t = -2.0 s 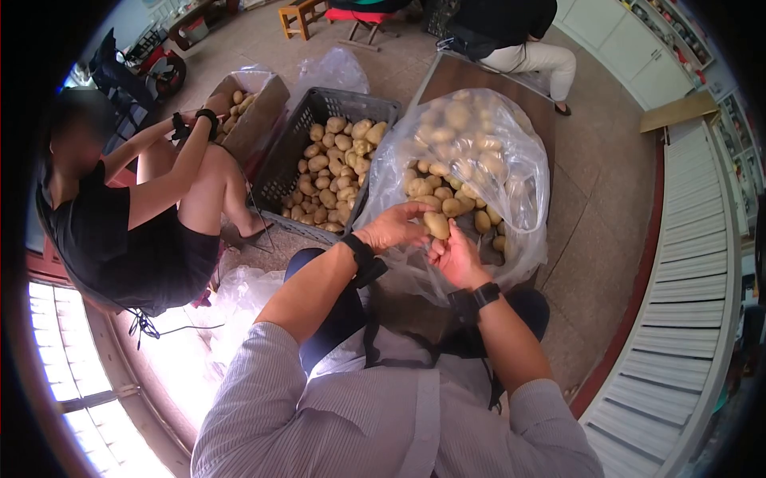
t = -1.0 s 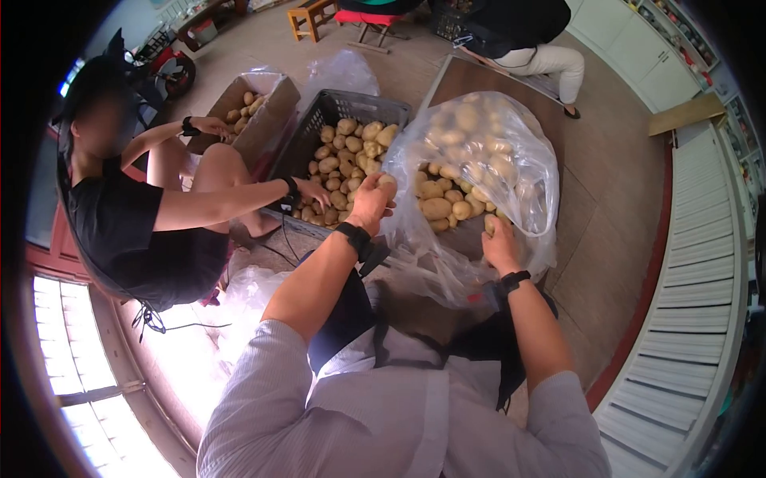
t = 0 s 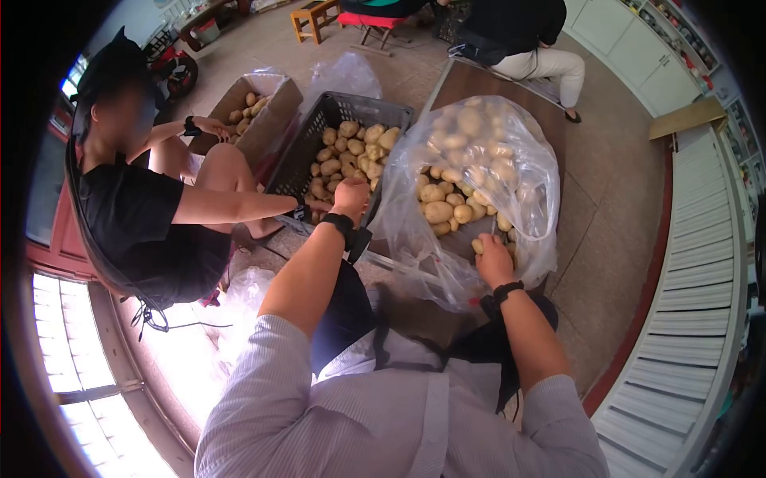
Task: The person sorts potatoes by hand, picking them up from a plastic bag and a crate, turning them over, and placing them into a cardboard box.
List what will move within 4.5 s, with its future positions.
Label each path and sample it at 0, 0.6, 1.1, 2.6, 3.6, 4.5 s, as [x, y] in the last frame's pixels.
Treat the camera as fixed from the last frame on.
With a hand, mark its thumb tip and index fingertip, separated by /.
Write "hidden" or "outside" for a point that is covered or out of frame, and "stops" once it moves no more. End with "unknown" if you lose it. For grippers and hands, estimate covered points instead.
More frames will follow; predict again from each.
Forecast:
small yellow potato: [479, 245] [459, 245] [445, 244] hidden hidden hidden
small round potato: hidden hidden hidden hidden [455, 241] [411, 198]
left hand: [368, 187]/[368, 183] [434, 231]/[436, 223] [441, 250]/[449, 235] [359, 219]/[346, 210] [430, 220]/[432, 215] [417, 202]/[416, 192]
right hand: [479, 254]/[481, 240] [468, 239]/[454, 244] [458, 234]/[441, 249] [461, 252]/[461, 237] [462, 237]/[454, 235] [476, 247]/[480, 236]

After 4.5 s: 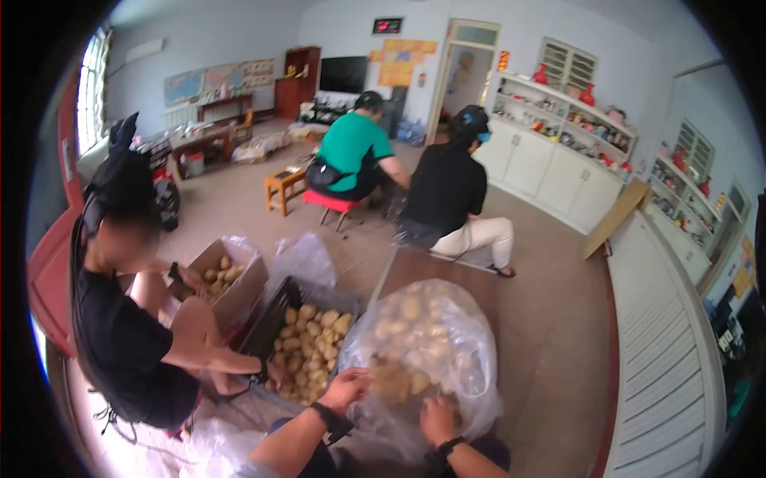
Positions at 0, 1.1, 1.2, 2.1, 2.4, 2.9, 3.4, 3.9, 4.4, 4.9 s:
small round potato: [363, 378] [327, 376] [324, 376] hidden hidden hidden hidden hidden hidden hidden
oval yellow potato: hidden [430, 405] [428, 404] [382, 393] [373, 385] hidden hidden hidden hidden hidden
plump yellow potato: hidden hidden hidden hidden hidden hidden hidden [445, 407] [422, 405] [389, 406]
left hand: [368, 381]/[367, 373] [319, 380]/[317, 372] [324, 367]/[326, 366] [382, 391]/[384, 390] [369, 377]/[372, 379] [320, 366]/[321, 366] [309, 386]/[307, 384] [318, 367]/[321, 367] [381, 403]/[381, 396] [385, 403]/[388, 400]
right hand: [423, 411]/[426, 402] [433, 406]/[430, 396] [432, 405]/[429, 395] [419, 401]/[424, 406] [446, 408]/[454, 399] [451, 415]/[457, 406] [449, 416]/[451, 412] [441, 412]/[448, 403] [428, 401]/[421, 402] [398, 405]/[394, 401]

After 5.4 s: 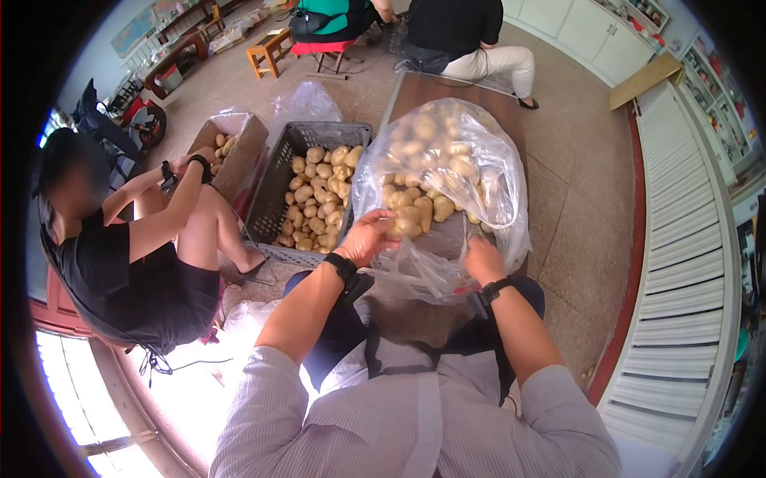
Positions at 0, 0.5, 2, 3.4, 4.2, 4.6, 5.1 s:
plump yellow potato: [391, 227] [345, 198] hidden hidden hidden hidden hidden
small pale potato: hidden hidden [457, 240] hidden [333, 207] hidden hidden
large oblong potato: hidden hidden hidden hidden [429, 242] [445, 243] [447, 236]
left hand: [392, 220]/[396, 217] [339, 196]/[342, 193] [359, 205]/[360, 203] [365, 195]/[369, 201] [318, 198]/[326, 207] [314, 206]/[319, 212] [336, 235]/[337, 230]
right hand: [468, 250]/[472, 248] [477, 261]/[481, 261] [462, 228]/[454, 239] [413, 223]/[406, 210] [428, 249]/[433, 234] [439, 242]/[443, 234] [455, 226]/[448, 231]

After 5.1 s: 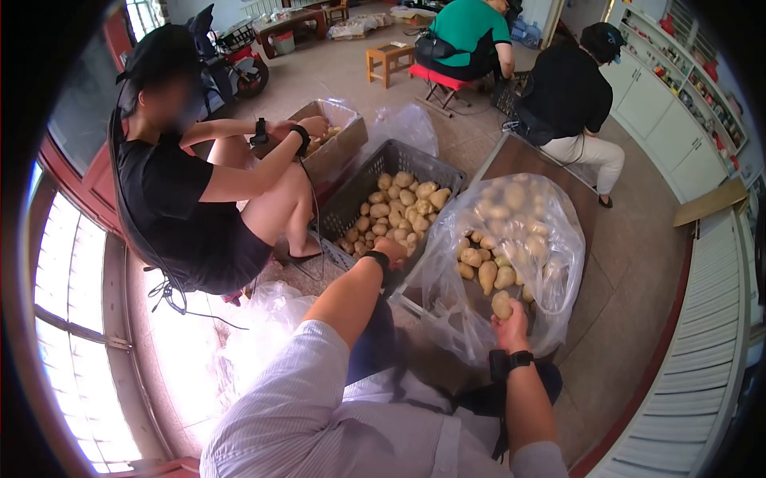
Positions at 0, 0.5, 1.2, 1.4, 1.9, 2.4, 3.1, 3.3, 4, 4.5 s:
large oblong potato: [502, 305] [490, 294] [467, 269] [444, 244] [404, 248] hidden hidden hidden hidden hidden
small greenish potato: hidden hidden hidden hidden hidden [478, 309] [481, 299] [482, 293] [467, 272] [406, 245]
left hand: [397, 261]/[400, 258] [429, 242]/[426, 240] [465, 270]/[469, 264] [444, 238]/[444, 242] [408, 239]/[401, 241] [403, 248]/[404, 248] [458, 265]/[461, 263] [461, 271]/[465, 266] [469, 274]/[471, 267] [405, 236]/[406, 232]
right hand: [513, 298]/[504, 300] [501, 291]/[492, 290] [487, 270]/[464, 280] [492, 283]/[478, 288] [502, 324]/[502, 319] [478, 317]/[481, 301] [477, 306]/[484, 288] [485, 298]/[481, 290] [480, 283]/[470, 286] [463, 302]/[457, 300]

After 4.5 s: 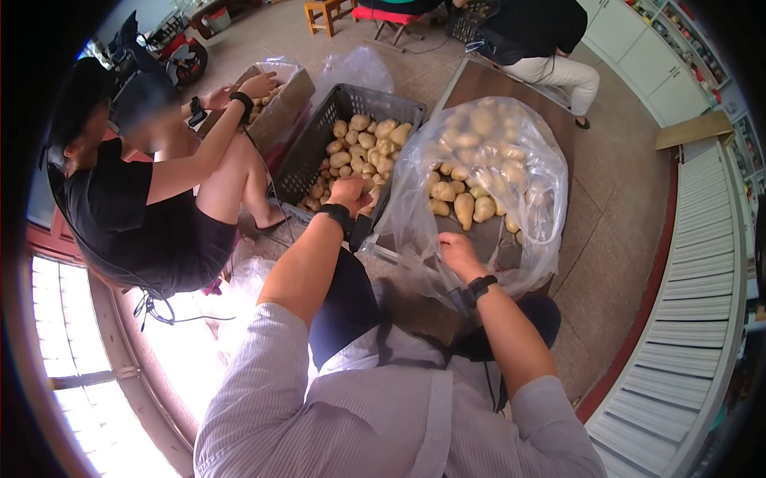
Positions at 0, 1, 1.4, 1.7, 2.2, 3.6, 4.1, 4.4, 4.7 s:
oval tan potato: hidden hidden [440, 249] [457, 250] [453, 223] hidden hidden hidden hidden
left hand: [368, 182]/[368, 177] [378, 186]/[378, 183] [385, 180]/[386, 179] [390, 181]/[390, 180] [432, 203]/[429, 205] [362, 201]/[359, 202] [364, 191]/[367, 192] [368, 189]/[368, 190] [373, 188]/[371, 189]
right hand: [442, 242]/[435, 241] [440, 251]/[439, 239] [437, 260]/[448, 244] [445, 256]/[451, 247] [450, 224]/[452, 218] [472, 285]/[474, 279] [487, 291]/[493, 284] [519, 264]/[520, 264] [538, 262]/[544, 256]

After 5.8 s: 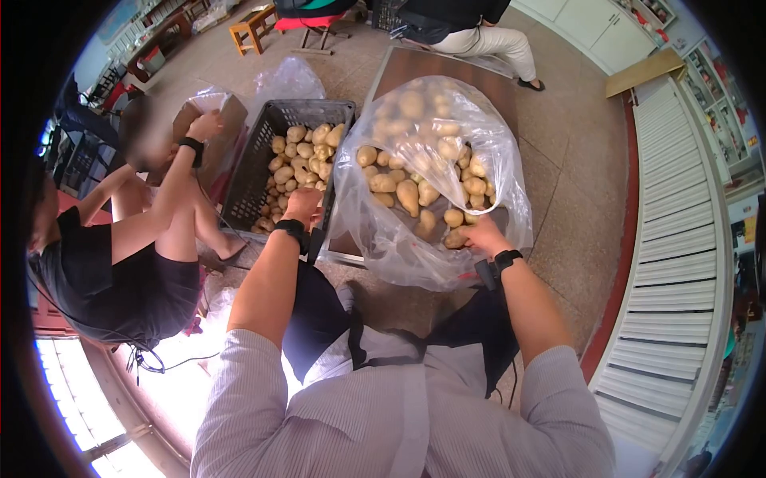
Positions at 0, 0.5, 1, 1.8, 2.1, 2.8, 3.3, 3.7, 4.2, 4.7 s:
oblong tan potato: [456, 239] [450, 235] [401, 219] [355, 187] [321, 187] hidden hidden hidden hidden hidden
long yellow potato: hidden [475, 223] [475, 223] [475, 223] [470, 217] [460, 228] [438, 224] [400, 217] [386, 217] [332, 181]
left hand: [320, 193]/[321, 192] [321, 190]/[322, 189] [376, 210]/[377, 200] [356, 186]/[359, 181] [316, 183]/[316, 179] [308, 221]/[301, 216] [341, 186]/[343, 184] [389, 227]/[394, 204] [389, 227]/[395, 207] [336, 177]/[338, 175]
right hand: [462, 231]/[471, 213] [443, 245]/[452, 226] [412, 215]/[404, 214] [435, 211]/[436, 216] [466, 220]/[472, 209] [457, 234]/[465, 221] [449, 215]/[443, 216] [415, 203]/[399, 214] [405, 201]/[392, 224] [434, 207]/[423, 218]

